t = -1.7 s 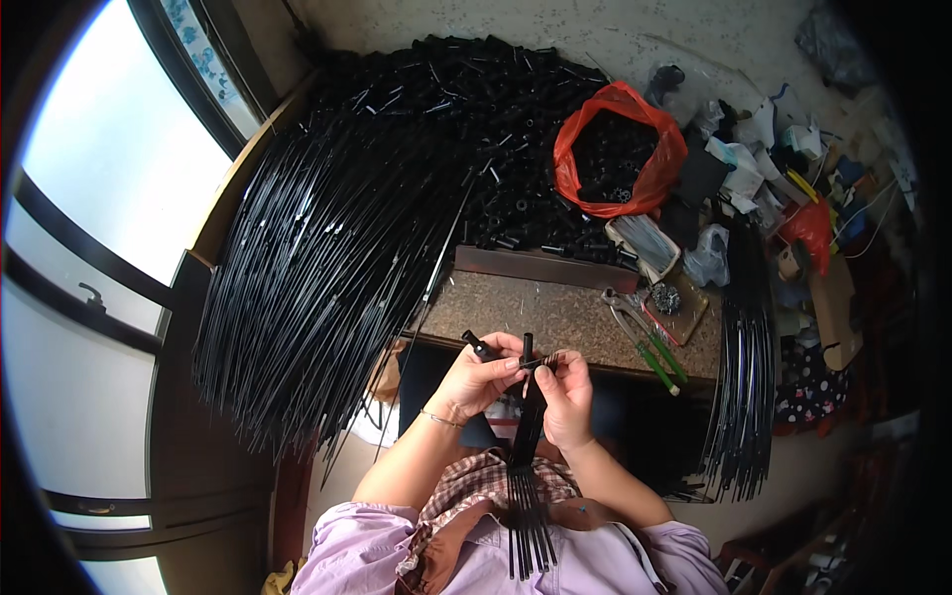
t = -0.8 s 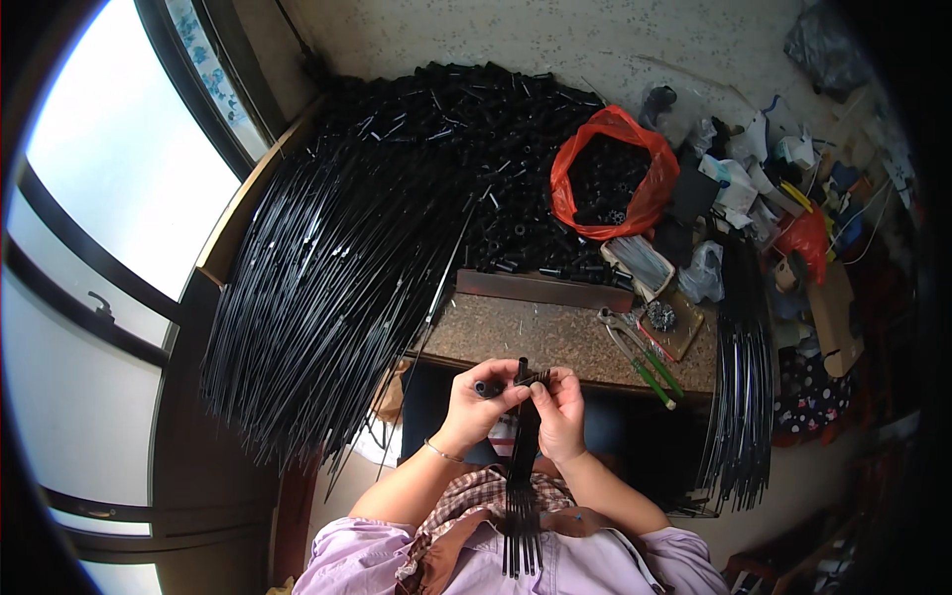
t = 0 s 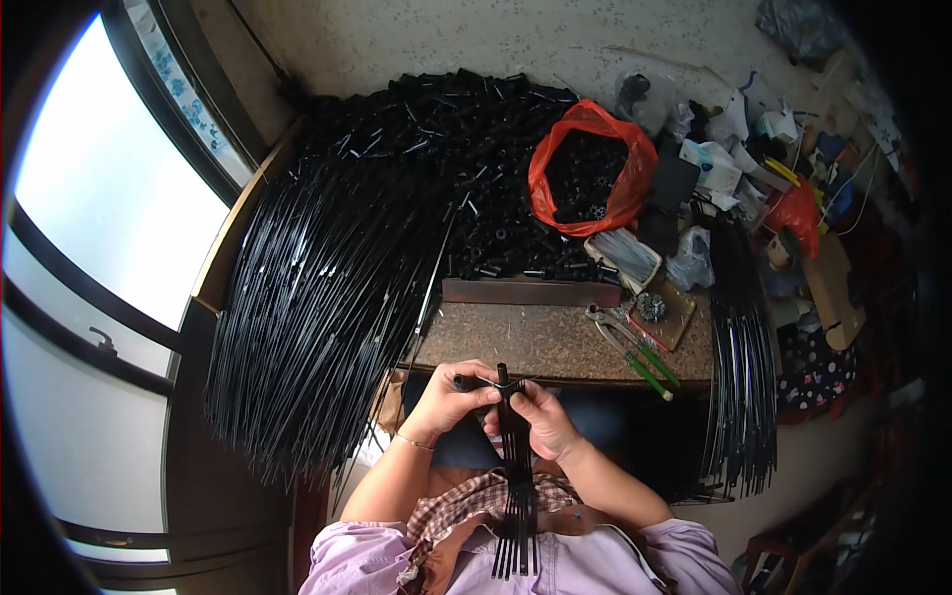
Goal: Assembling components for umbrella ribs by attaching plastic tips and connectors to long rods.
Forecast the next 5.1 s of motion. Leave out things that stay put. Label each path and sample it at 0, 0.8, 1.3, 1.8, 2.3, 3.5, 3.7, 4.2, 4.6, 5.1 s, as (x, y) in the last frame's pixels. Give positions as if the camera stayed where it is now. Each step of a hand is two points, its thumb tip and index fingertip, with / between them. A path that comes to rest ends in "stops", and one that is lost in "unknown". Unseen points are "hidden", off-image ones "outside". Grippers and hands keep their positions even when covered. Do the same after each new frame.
bundle of black umbrella ribs: (516, 458) (525, 472) (526, 470) (525, 466) (517, 473) (521, 464) (523, 462) (527, 434) (509, 445) (512, 426)
black plastic runner tube: (467, 382) (518, 344) (524, 353) (506, 360) (543, 376) (552, 395) (550, 392) (550, 363) (525, 406) (510, 366)
left hand: (502, 395)/(500, 384) (528, 370)/(533, 343) (530, 377)/(527, 347) (516, 378)/(514, 363) (525, 418)/(529, 395) (539, 441)/(545, 406) (542, 442)/(542, 407) (551, 408)/(538, 367) (516, 445)/(522, 418) (527, 407)/(524, 381)
right hand: (518, 401)/(498, 395) (530, 401)/(526, 401) (527, 399)/(518, 394) (521, 406)/(508, 396) (545, 416)/(530, 400) (551, 428)/(529, 405) (547, 423)/(533, 404) (541, 399)/(548, 377) (524, 437)/(534, 419) (523, 397)/(536, 389)

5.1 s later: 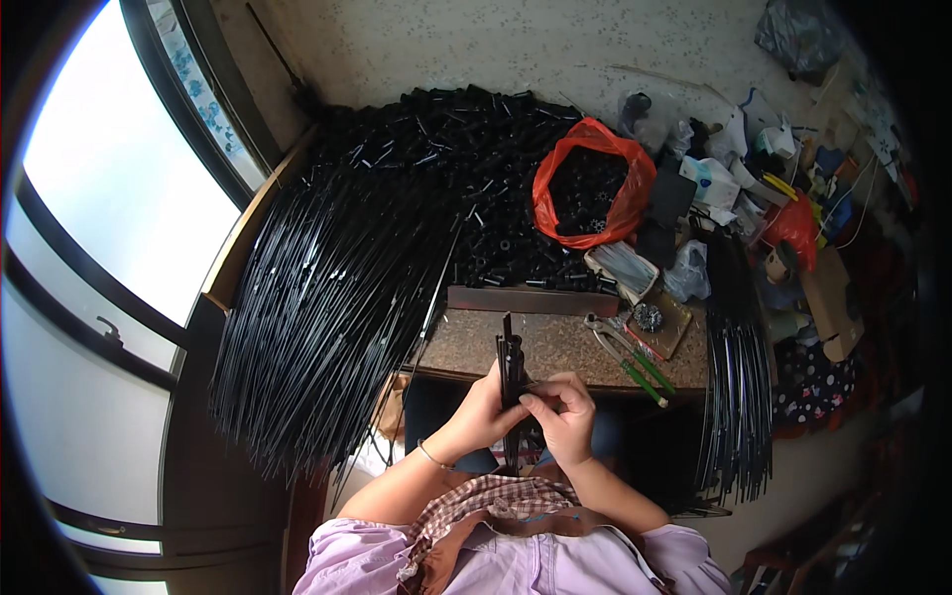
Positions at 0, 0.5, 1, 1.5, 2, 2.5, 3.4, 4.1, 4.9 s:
bundle of black umbrella ribs: (512, 424) (510, 412) (500, 375) (453, 335) (453, 373) (465, 361) (466, 350) (464, 355) (452, 369)
black plastic runner tube: (512, 366) (500, 362) (510, 350) (454, 285) (444, 327) (481, 324) (490, 315) (488, 322) (449, 331)
green-handled pincers: (628, 357) (628, 357) (625, 345) (576, 383) (553, 435) (551, 442) (553, 444) (548, 429) (549, 415)
left hand: (527, 406)/(524, 382) (528, 396)/(524, 381) (540, 381)/(529, 360) (511, 406)/(457, 261) (496, 457)/(507, 301) (514, 453)/(516, 346) (506, 451)/(508, 342) (517, 405)/(499, 356) (529, 381)/(488, 351)
right hand: (523, 396)/(535, 388) (521, 392)/(534, 377) (630, 400)/(642, 361) (610, 443)/(620, 431) (596, 468)/(560, 471) (567, 510)/(543, 502) (560, 502)/(541, 500) (553, 474)/(525, 450) (538, 455)/(546, 439)

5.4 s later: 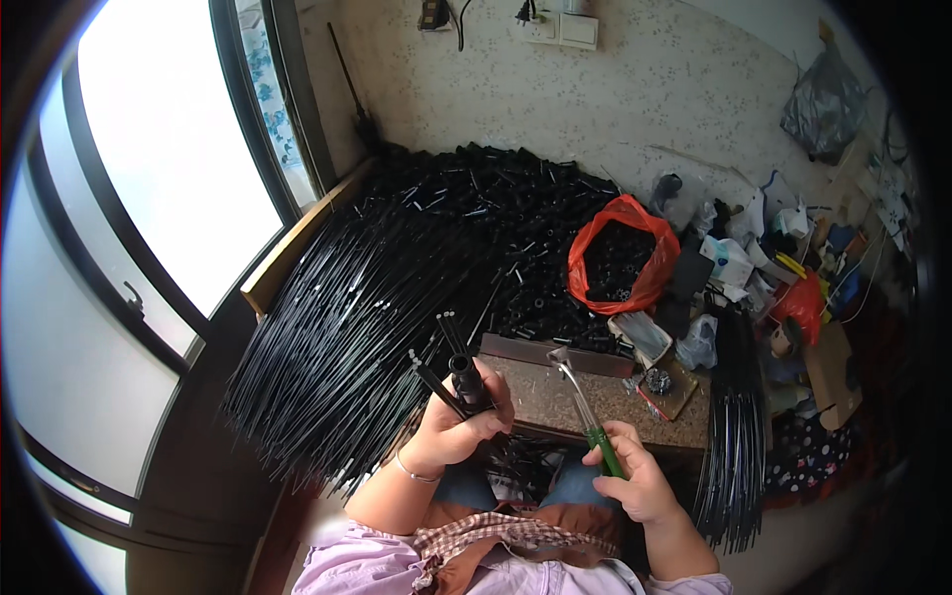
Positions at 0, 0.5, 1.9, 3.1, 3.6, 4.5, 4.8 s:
bundle of black umbrella ribs: (469, 409) (484, 414) (517, 401) (535, 395) (533, 396) (584, 420) (583, 428)
black plastic runner tube: (466, 378) (485, 358) (540, 376) (536, 363) (537, 385) (604, 404) (601, 412)
green-handled pincers: (586, 412) (594, 417) (573, 479) (557, 454) (634, 360) (689, 381) (692, 437)
left hand: (506, 421)/(495, 396) (500, 404)/(508, 385) (556, 465)/(545, 405) (589, 412)/(567, 380) (577, 422)/(563, 384) (627, 448)/(614, 379) (620, 449)/(592, 373)
right hand: (594, 485)/(593, 461) (627, 450)/(630, 441) (585, 510)/(569, 517) (547, 487)/(547, 489) (654, 389)/(658, 375) (612, 427)/(624, 414) (589, 438)/(620, 426)

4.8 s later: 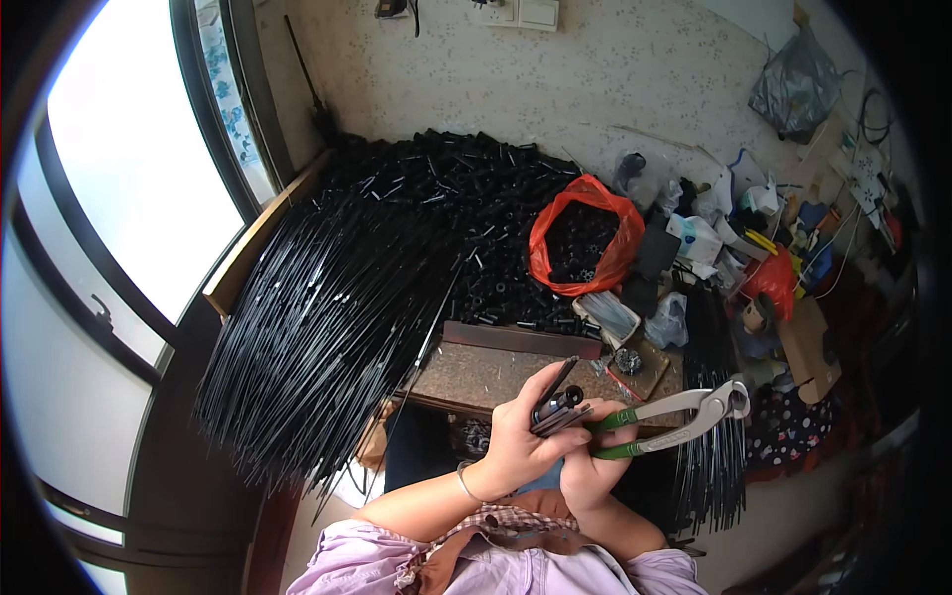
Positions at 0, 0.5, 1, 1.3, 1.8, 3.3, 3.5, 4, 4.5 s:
bundle of black umbrella ribs: (552, 415) (458, 375) (500, 387) (501, 383) (482, 386) (578, 451) (547, 455) (566, 424) (600, 406)
black plastic runner tube: (570, 397) (461, 335) (519, 364) (528, 364) (492, 359) hidden hidden hidden hidden
green-handled pincers: (666, 419) (548, 442) (561, 450) (560, 442) (551, 438) (598, 395) stops
left hand: (592, 435)/(558, 358) (493, 420)/(496, 324) (545, 404)/(519, 392) (549, 405)/(523, 387) (539, 399)/(513, 377) (512, 466)/(518, 494) (538, 446)/(519, 455) (594, 395)/(591, 390) (590, 278)/(590, 277)
right hand: (558, 425)/(590, 412) (562, 486)/(552, 483) (573, 489)/(554, 467) (565, 481)/(558, 449) (550, 479)/(543, 448) (676, 411)/(656, 394) (608, 419)/(597, 407) (615, 388)/(619, 379) (653, 372)/(650, 362)

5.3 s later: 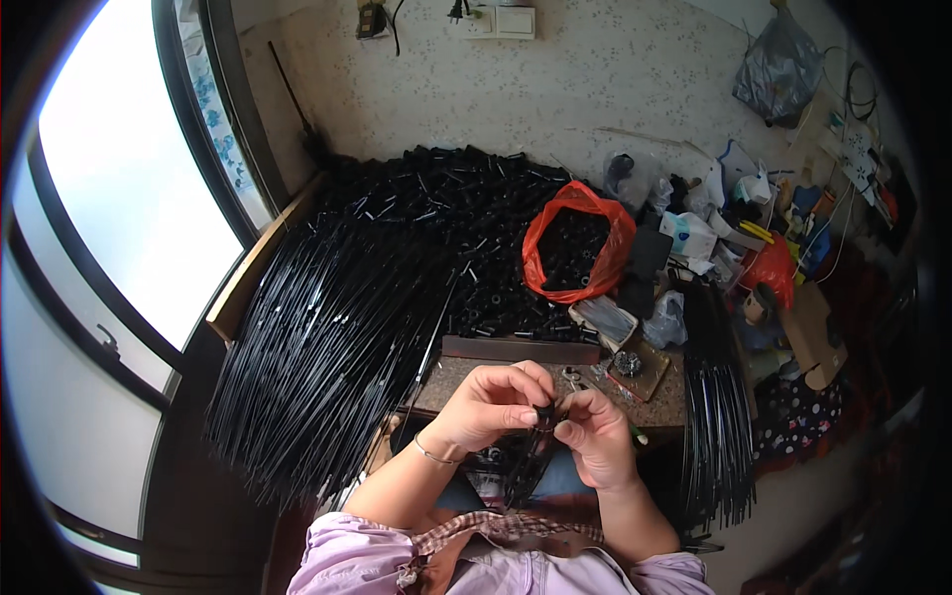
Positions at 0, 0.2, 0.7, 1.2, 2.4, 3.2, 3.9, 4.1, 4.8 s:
bundle of black umbrella ribs: (527, 464) (517, 478) (513, 493) (516, 468) (526, 461) (473, 423) (477, 433) (451, 434) (493, 434)
green-handled pincers: (591, 396) (591, 396) (591, 396) (591, 396) (591, 396) (573, 411) (542, 459) (558, 424) (552, 474)
small black plastic notched cap: (546, 414) (539, 436) (540, 446) (561, 424) (517, 420) (475, 388) (480, 398) (456, 393) (497, 403)
left hand: (533, 416)/(541, 401) (520, 442)/(532, 429) (518, 469)/(529, 459) (539, 436)/(537, 424) (515, 427)/(530, 425) (472, 365)/(513, 357) (505, 390)/(517, 367) (493, 387)/(501, 364) (544, 458)/(532, 383)
right hand: (559, 429)/(560, 412) (545, 445)/(554, 426) (549, 463)/(532, 439) (563, 439)/(564, 413) (540, 438)/(550, 428) (578, 479)/(586, 466) (541, 504)/(540, 478) (563, 475)/(569, 444) (566, 513)/(550, 516)

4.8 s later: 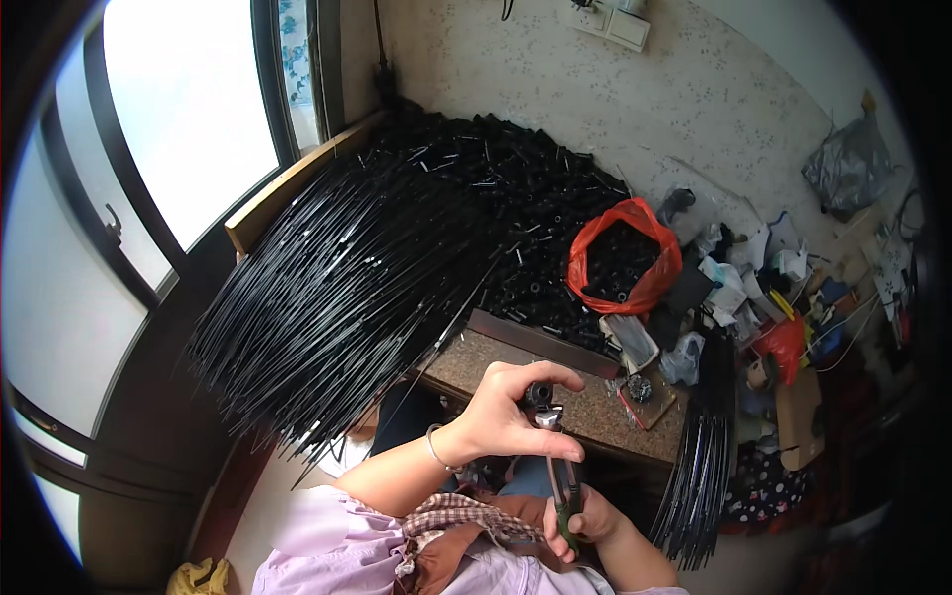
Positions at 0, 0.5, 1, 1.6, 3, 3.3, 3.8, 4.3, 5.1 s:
bundle of black umbrella ribs: (527, 424) (525, 422) (537, 419) (535, 414) (556, 459) (535, 442) (527, 422) (530, 417) (518, 424)
green-handled pincers: (562, 476) (559, 461) (544, 458) (612, 360) (678, 415) (665, 387) (564, 471) (567, 457) (558, 456)
small black plastic notched cap: (538, 393) (534, 393) (543, 392) (538, 392) (573, 430) (548, 416) (536, 398) (540, 392) (523, 401)
left hand: (574, 458)/(576, 381) (581, 444)/(575, 386) (584, 408)/(575, 391) (580, 411)/(574, 383) (611, 456)/(601, 387) (589, 448)/(600, 384) (581, 432)/(578, 392) (584, 417)/(575, 383) (577, 419)/(565, 391)
right hand: (566, 517)/(544, 517) (550, 502)/(538, 480) (528, 492)/(528, 495) (631, 393)/(638, 380) (589, 443)/(610, 428) (607, 441)/(608, 432) (569, 506)/(546, 482) (571, 492)/(569, 465) (550, 485)/(557, 450)

